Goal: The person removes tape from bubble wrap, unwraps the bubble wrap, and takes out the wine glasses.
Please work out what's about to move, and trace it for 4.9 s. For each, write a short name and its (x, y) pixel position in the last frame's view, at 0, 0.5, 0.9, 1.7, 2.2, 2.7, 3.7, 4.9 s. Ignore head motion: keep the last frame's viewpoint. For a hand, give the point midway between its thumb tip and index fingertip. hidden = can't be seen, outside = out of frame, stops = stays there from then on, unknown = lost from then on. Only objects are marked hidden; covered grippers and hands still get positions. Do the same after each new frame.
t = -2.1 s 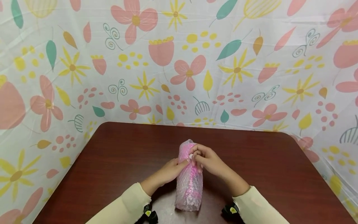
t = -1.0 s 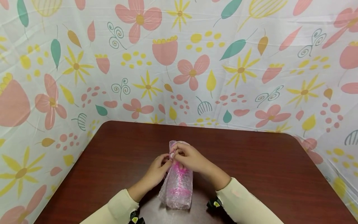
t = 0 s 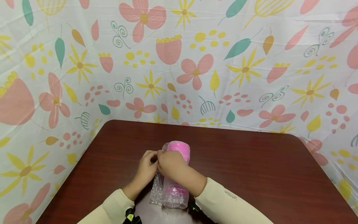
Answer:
clear bubble wrap sheet: (169, 185) (169, 185) (171, 183) (186, 174) (186, 172) stops
pink plastic wine glass: (178, 158) (176, 167) (173, 170) (188, 158) (188, 158) (188, 158) (190, 158) (193, 158)
left hand: (166, 157) (166, 159) (169, 159) (185, 150) stops
right hand: (166, 159) (164, 156) (169, 160) (182, 148) (184, 145) (184, 147) (187, 149) (193, 149)

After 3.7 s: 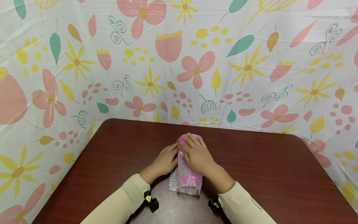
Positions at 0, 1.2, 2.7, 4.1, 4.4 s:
right hand: (187, 149) (193, 150) (197, 149) stops

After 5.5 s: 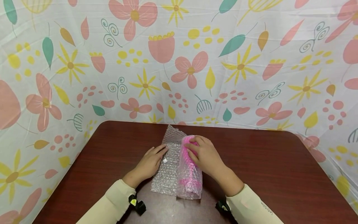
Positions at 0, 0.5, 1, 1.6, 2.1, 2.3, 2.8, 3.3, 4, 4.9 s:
clear bubble wrap sheet: (177, 167) (176, 167) (176, 167) (174, 167) (173, 166) (172, 166) (171, 166) (170, 166) (169, 166) (166, 165)

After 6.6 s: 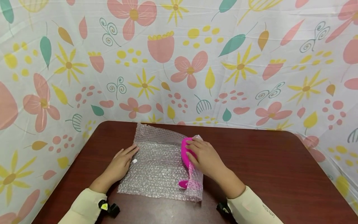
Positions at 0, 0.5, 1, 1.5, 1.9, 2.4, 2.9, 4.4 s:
clear bubble wrap sheet: (162, 165) (163, 165) (165, 165) (166, 165) (169, 166) (170, 166) (172, 166) (174, 164)
pink plastic wine glass: (187, 159) (190, 159) (194, 159) (196, 159) (201, 159) (204, 159) (208, 159) (206, 161)
right hand: (192, 150) (194, 154) (199, 155) (202, 155) (207, 155) (210, 155) (213, 157) (217, 162)

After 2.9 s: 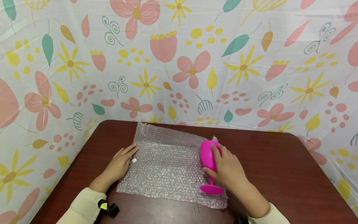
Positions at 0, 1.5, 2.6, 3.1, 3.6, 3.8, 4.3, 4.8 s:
pink plastic wine glass: (209, 160) (207, 162) (206, 161) (214, 145) (224, 133) (229, 131) (240, 132) (241, 134)
right hand: (214, 158) (218, 163) (223, 174) (228, 159) (234, 147) (236, 144) (242, 140) (242, 142)

